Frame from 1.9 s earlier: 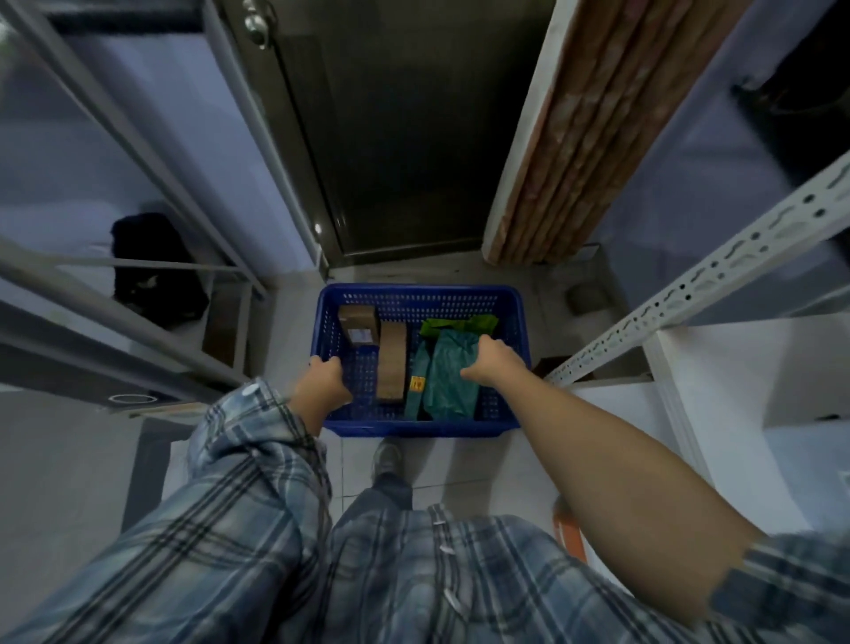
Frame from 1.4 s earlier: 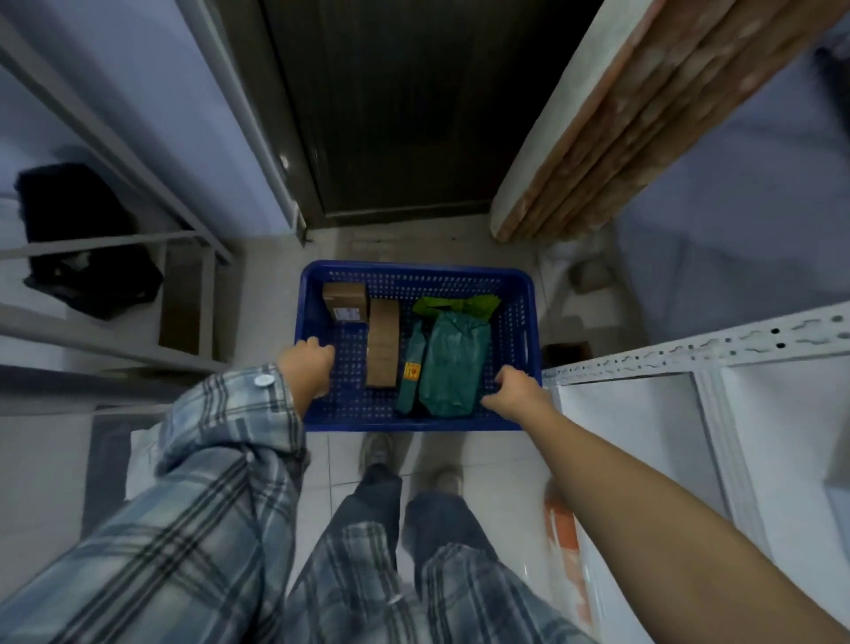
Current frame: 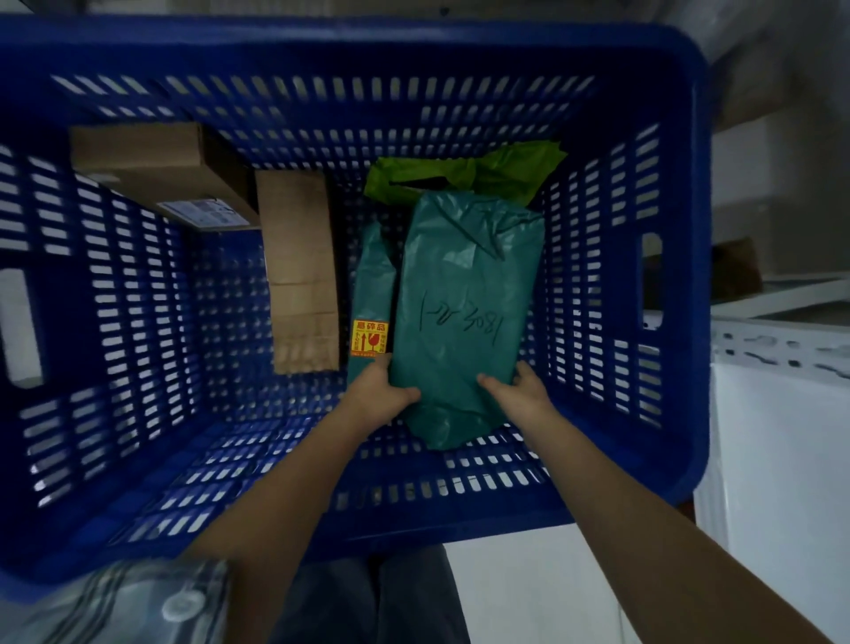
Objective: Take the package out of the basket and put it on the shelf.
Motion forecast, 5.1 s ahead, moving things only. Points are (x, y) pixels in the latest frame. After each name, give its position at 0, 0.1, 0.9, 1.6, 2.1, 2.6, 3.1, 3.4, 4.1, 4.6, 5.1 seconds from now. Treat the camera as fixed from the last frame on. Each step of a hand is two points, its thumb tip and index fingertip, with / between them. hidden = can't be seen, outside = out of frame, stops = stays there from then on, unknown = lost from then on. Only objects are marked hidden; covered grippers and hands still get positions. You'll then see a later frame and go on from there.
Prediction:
large green plastic package: (462, 316) (463, 315) (444, 270) (520, 289) (558, 325) (490, 314) (587, 78) hidden hidden hidden hidden
left hand: (423, 391)/(400, 356) (427, 389)/(402, 354) (366, 333)/(383, 342) (353, 240)/(398, 276) (288, 197)/(310, 214) (273, 336)/(307, 317) unknown
right hand: (478, 376)/(495, 367) (478, 371)/(495, 365) (338, 443)/(413, 258) (385, 431)/(458, 123) (616, 296)/(820, 66) outside/(663, 324) unknown

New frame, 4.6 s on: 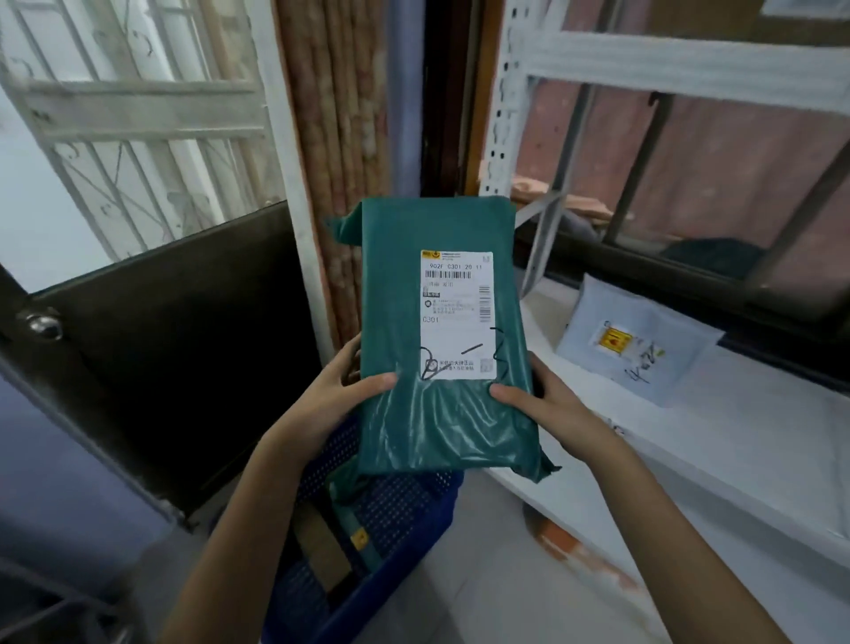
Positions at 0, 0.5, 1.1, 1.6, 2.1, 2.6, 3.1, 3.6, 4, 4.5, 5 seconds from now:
large green plastic package: (445, 335) outside hidden hidden hidden hidden hidden hidden hidden hidden hidden
left hand: (403, 380)/(386, 334) outside unknown
right hand: (484, 385)/(491, 345) outside unknown

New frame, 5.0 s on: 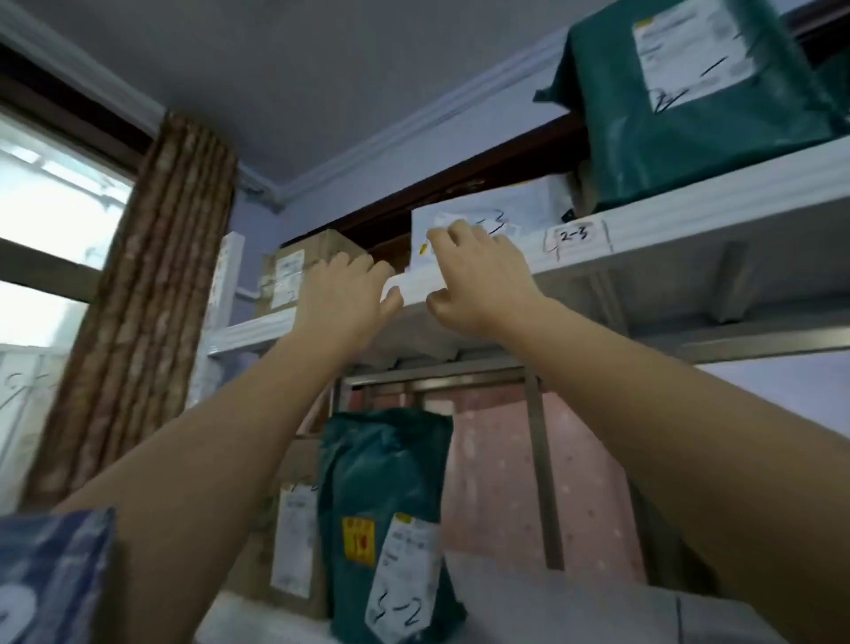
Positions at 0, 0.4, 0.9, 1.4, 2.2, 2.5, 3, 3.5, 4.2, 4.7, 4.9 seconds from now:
left hand: (400, 279)/(384, 272) (126, 503)/(131, 478) outside unknown
right hand: (430, 288)/(432, 234) (100, 547)/(154, 476) outside outside unknown

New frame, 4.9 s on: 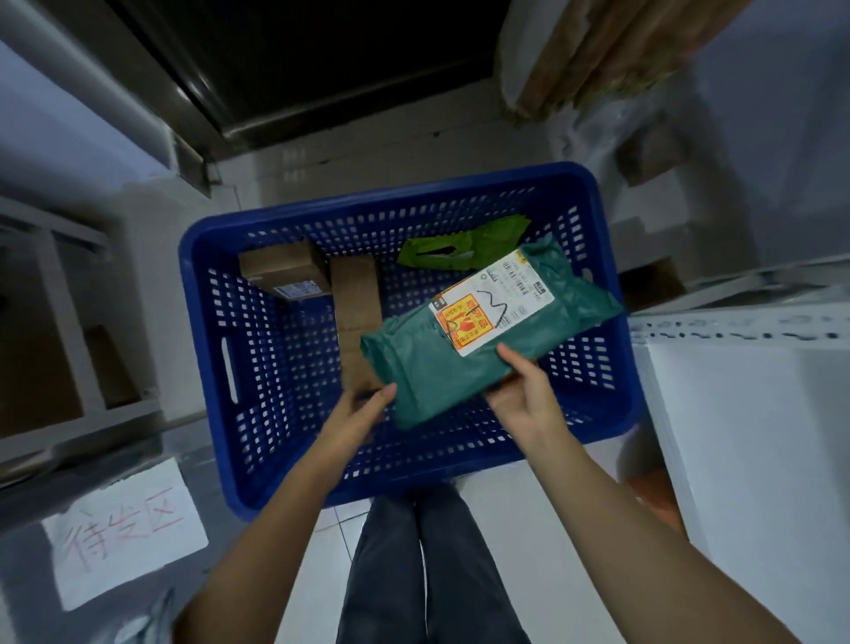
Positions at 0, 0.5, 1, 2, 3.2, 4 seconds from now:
small green package with fragile stickers: (485, 332) (683, 428) hidden hidden hidden hidden
left hand: (395, 383)/(382, 382) (525, 426)/(464, 358) unknown
right hand: (489, 349)/(494, 329) (764, 446)/(801, 445) unknown

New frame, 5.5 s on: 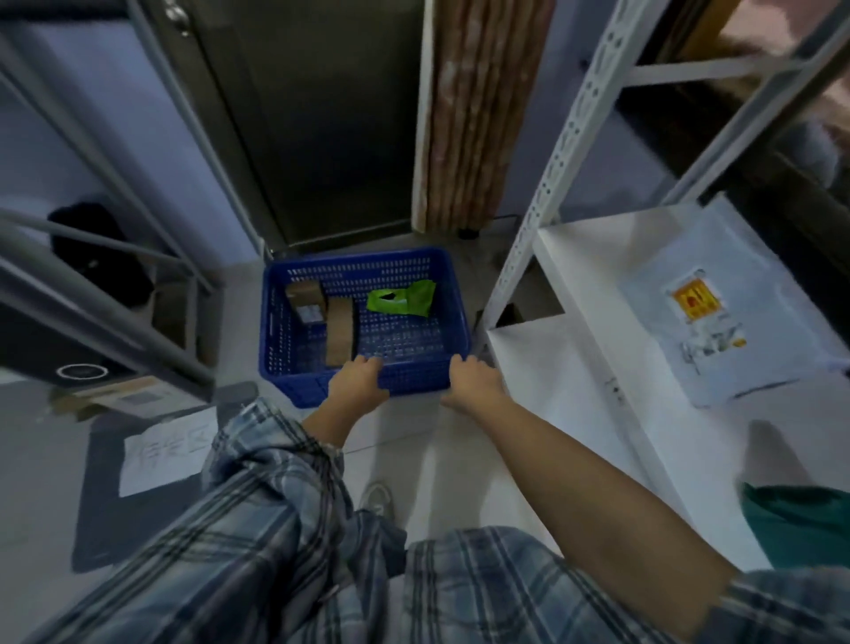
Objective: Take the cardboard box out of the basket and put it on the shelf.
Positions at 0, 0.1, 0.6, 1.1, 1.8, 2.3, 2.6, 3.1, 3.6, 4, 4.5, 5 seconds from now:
long cardboard box: (340, 331) (340, 331) (340, 331) (340, 331) (340, 331) (344, 325) (351, 330) (342, 321) (348, 288) (362, 242) (413, 248) (581, 312)
left hand: (383, 387)/(378, 367) (355, 374)/(349, 358) (308, 328)/(298, 314) (298, 303)/(288, 300) (330, 356)/(323, 355) (341, 352)/(339, 357) (349, 353)/(349, 347) (340, 330)/(335, 333) (339, 287)/(340, 297) (342, 236)/(350, 250) (386, 232)/(402, 238) (527, 304)/(568, 284)
right hand: (440, 396)/(458, 357) (414, 380)/(434, 344) (377, 333)/(392, 310) (346, 291)/(359, 289) (353, 354)/(356, 351) (334, 346)/(358, 349) (347, 350)/(372, 351) (343, 340)/(350, 344) (348, 310)/(353, 314) (369, 251)/(377, 253) (415, 256)/(434, 262) (595, 341)/(624, 334)

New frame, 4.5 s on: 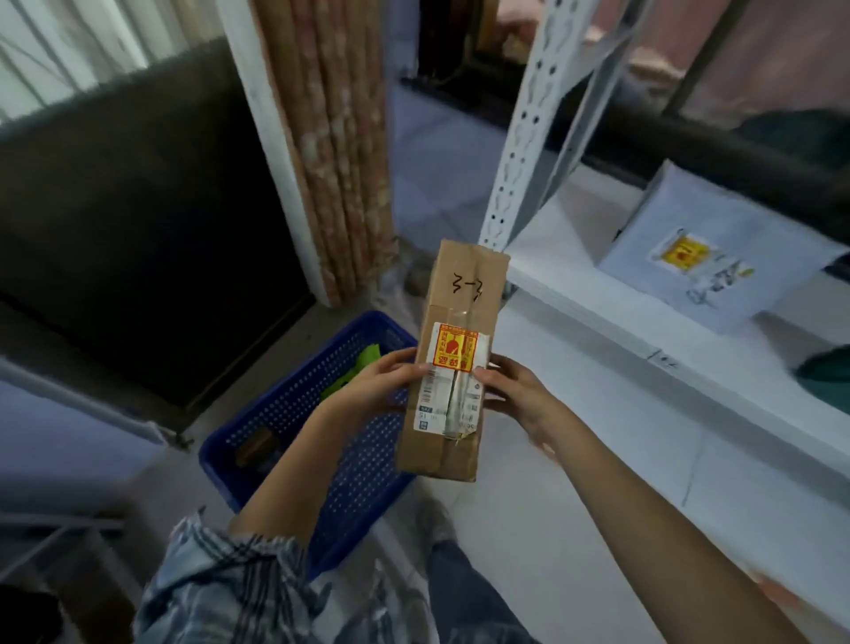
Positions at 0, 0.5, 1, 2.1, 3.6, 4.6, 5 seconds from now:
long cardboard box: (453, 360) (848, 374) outside hidden hidden hidden hidden
left hand: (434, 368)/(424, 354) outside/(776, 345) outside unknown
right hand: (469, 369)/(471, 357) outside outside unknown

